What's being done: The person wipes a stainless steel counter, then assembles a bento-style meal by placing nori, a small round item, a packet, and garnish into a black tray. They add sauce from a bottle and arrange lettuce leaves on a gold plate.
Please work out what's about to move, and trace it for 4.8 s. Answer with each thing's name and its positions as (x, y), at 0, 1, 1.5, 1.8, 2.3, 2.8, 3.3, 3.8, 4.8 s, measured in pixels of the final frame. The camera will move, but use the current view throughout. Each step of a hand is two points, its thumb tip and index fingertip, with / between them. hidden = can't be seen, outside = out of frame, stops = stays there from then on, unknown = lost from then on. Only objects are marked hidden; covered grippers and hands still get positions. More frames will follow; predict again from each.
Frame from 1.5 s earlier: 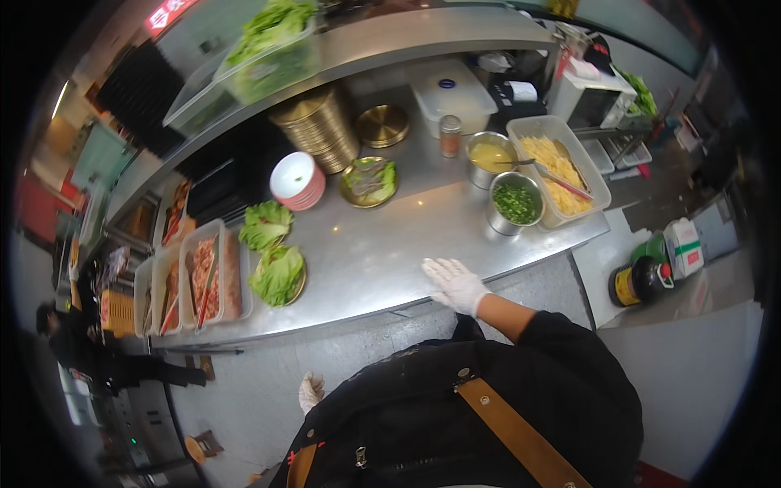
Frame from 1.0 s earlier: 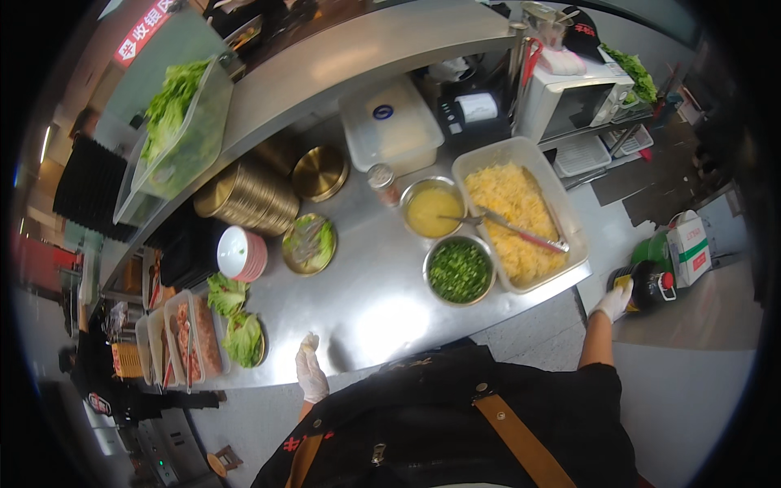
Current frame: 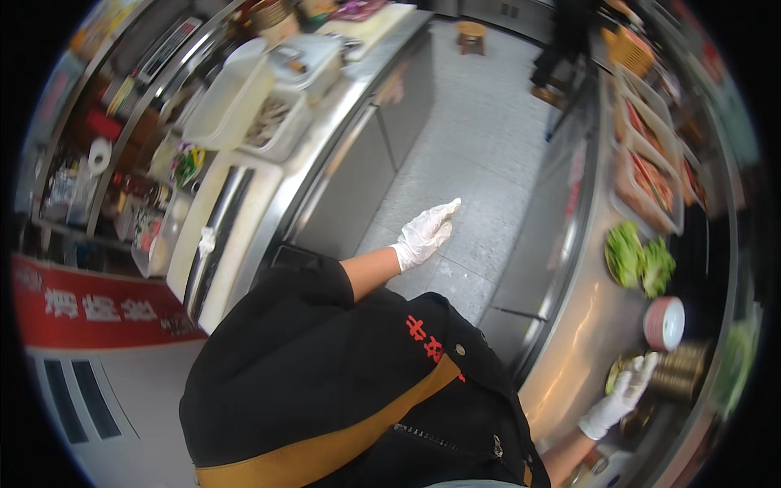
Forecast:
purple and white striped cloth: (348, 44) (348, 44) (348, 44) (339, 59) outside (521, 251) (524, 342) (522, 392) (519, 387)
left hand: (447, 227)/(456, 204) (349, 90)/(355, 79) (337, 39)/(335, 24) (339, 55)/(337, 55) outside (553, 206)/(562, 228) (566, 326)/(562, 335) (634, 291)/(634, 298) unknown
right hand: (629, 372)/(652, 355) (475, 252)/(490, 224) (462, 240)/(481, 224) (444, 211)/(462, 191) (468, 207)/(486, 192) (525, 249)/(557, 256) (526, 373)/(536, 372) (530, 390)/(539, 423) (532, 390)/(543, 421)

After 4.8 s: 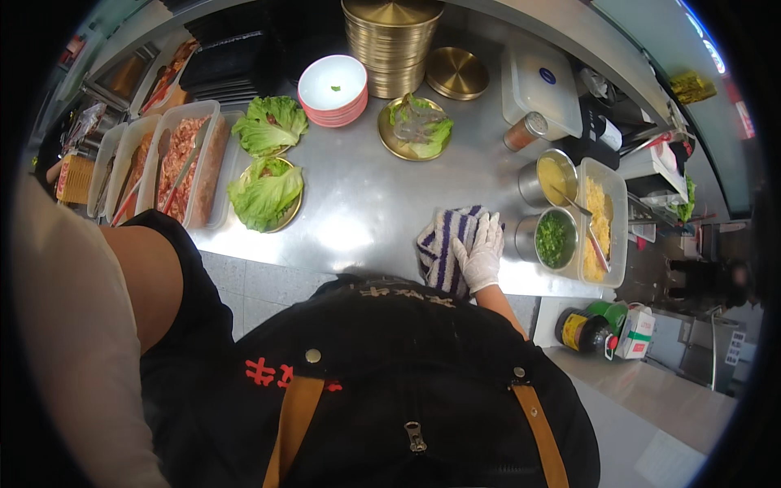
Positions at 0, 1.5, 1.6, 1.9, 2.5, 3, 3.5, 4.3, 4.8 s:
purple and white striped cloth: (451, 246) (396, 242) (360, 245) (365, 167) (309, 258) (484, 294) (481, 120) (488, 194) (481, 266)
left hand: (340, 390)/outside (103, 292)/(55, 238) (162, 262)/(152, 248) (222, 321)/(207, 307) (224, 302)/(220, 287) (327, 245)/(322, 213) (341, 242)/(334, 204) (342, 232)/(336, 197) (342, 229)/(341, 194)
right hand: (454, 242)/(488, 214) (392, 259)/(404, 211) (368, 250)/(366, 212) (364, 167)/(353, 131) (325, 271)/(302, 250) (493, 294)/(510, 266) (462, 121)/(474, 103) (484, 196)/(506, 181) (484, 274)/(484, 264)

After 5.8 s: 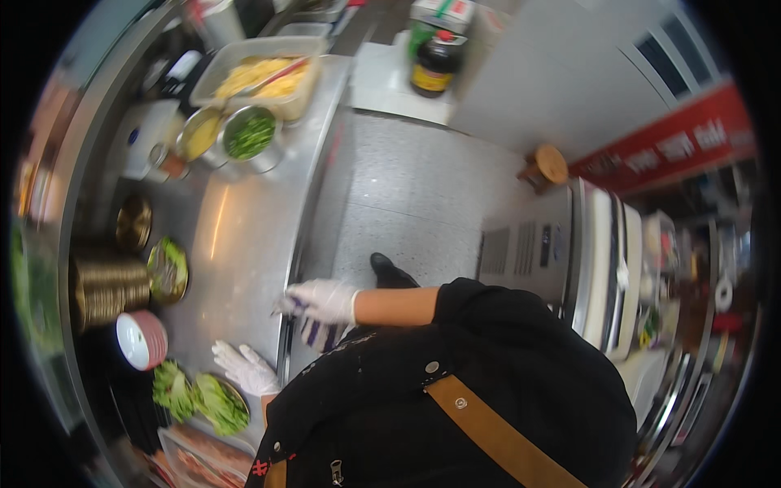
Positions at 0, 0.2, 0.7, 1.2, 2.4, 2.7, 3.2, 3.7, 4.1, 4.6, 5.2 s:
purple and white striped cloth: (315, 323) (405, 255) (597, 364) hidden hidden hidden hidden hidden hidden hidden hidden
white printed order ticket: (185, 65) (185, 65) (185, 65) (185, 65) (170, 275) (196, 332) (195, 357) (196, 357) (221, 308) stops
left hand: (243, 345)/(218, 342) (237, 336)/(214, 331) (244, 341)/(222, 331) (248, 300)/(220, 301) (207, 323)/(211, 297) (192, 368)/(192, 313) (186, 390)/(188, 337) (183, 389)/(193, 332) (218, 384)/(220, 364) (167, 463)/(167, 461) (154, 440)/(155, 437)
right hand: (302, 305)/(299, 297) (413, 251)/(412, 238) (621, 318)/(627, 322) (337, 102)/(329, 67) (173, 248)/(154, 235) (215, 309)/(186, 287) (201, 321)/(186, 304) (193, 323)/(198, 321) (214, 278)/(214, 272) (172, 297)/(171, 295) (132, 391)/(125, 366)

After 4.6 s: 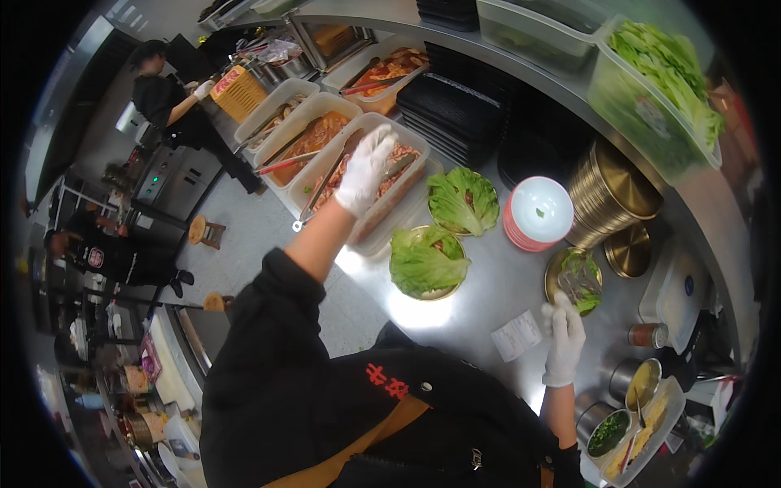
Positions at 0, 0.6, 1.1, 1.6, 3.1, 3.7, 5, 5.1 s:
purple and white striped cloth: hidden hidden hidden outside (303, 487) (245, 424) stops
black rectangular tray: (451, 104) (456, 110) (418, 119) (544, 369) outside outside outside outside
left hand: (390, 141)/(390, 130) (412, 99)/(413, 99) (356, 94)/(370, 91) (550, 289)/(561, 295) outside outside outside outside
right hand: (558, 311)/(557, 296) (484, 133)/(510, 137) (441, 168)/(471, 142) (515, 402)/(537, 388) (310, 475)/(311, 475) (282, 475)/(270, 475) outside outside

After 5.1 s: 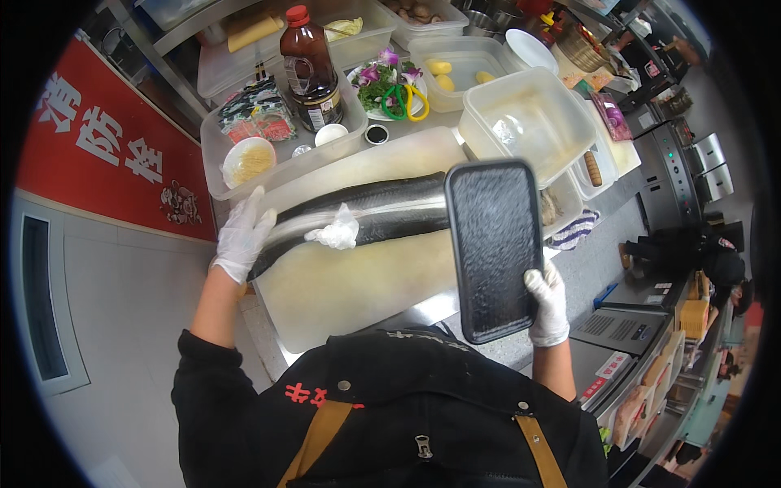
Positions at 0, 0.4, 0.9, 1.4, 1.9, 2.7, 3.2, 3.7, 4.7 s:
black rectangular tray: (495, 250) (525, 109) (525, 272) (471, 301) (457, 268) (459, 250) (448, 236) (462, 246) (462, 246)
long dark eel fillet: (348, 217) (346, 217) (351, 217) (386, 187) (354, 190) (342, 187) stops
crumpled white paper towel: (336, 229) (343, 216) (322, 222) (322, 222) (322, 222) (322, 222) (353, 177) (422, 224) (416, 320)
left hand: (275, 216)/(262, 189) (342, 227)/(333, 194) (408, 194)/(402, 171) (429, 161)/(423, 139) (255, 224)/(243, 218) (254, 219)/(224, 200) (360, 194)/(345, 164) (441, 241)/(439, 233) (413, 332)/(442, 328)
right hand: (528, 272)/(524, 247) (561, 119)/(554, 111) (560, 282)/(555, 250) (506, 316)/(504, 291) (487, 273)/(486, 253) (487, 255)/(489, 242) (461, 250)/(476, 224) (456, 262)/(456, 219) (495, 317)/(482, 286)

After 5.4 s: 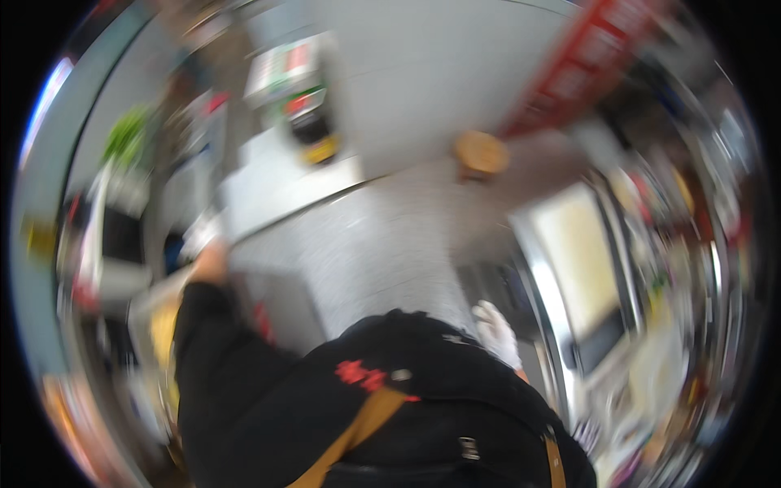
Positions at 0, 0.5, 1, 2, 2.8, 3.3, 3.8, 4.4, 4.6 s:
cleaver with wooden handle: (637, 428) (637, 428) (646, 423) hidden hidden (622, 452) stops
clear lid with blue logo: (632, 434) (632, 434) (632, 434) (630, 427) (647, 385) (652, 381) (665, 383) (700, 267) (699, 238)
empty translucent plastic tub: (657, 360) (657, 360) (657, 360) (657, 360) (647, 378) (639, 375) (649, 377) (689, 271) (687, 240)
left hand: (237, 223)/(226, 211) (463, 243)/(481, 227) (597, 350)/(612, 348) (638, 358)/(651, 332) (662, 341)/(654, 341) (646, 343)/(642, 336) (657, 355)/(651, 348) (688, 257)/(685, 251) (690, 232)/(687, 232)
right hand: (480, 325)/(484, 305) (574, 399)/(571, 394) (620, 420)/(628, 424) (619, 463)/(618, 459) (671, 414)/(671, 406) (647, 414)/(645, 414) (660, 429)/(662, 416) (634, 454)/(634, 445) (626, 464)/(625, 455)

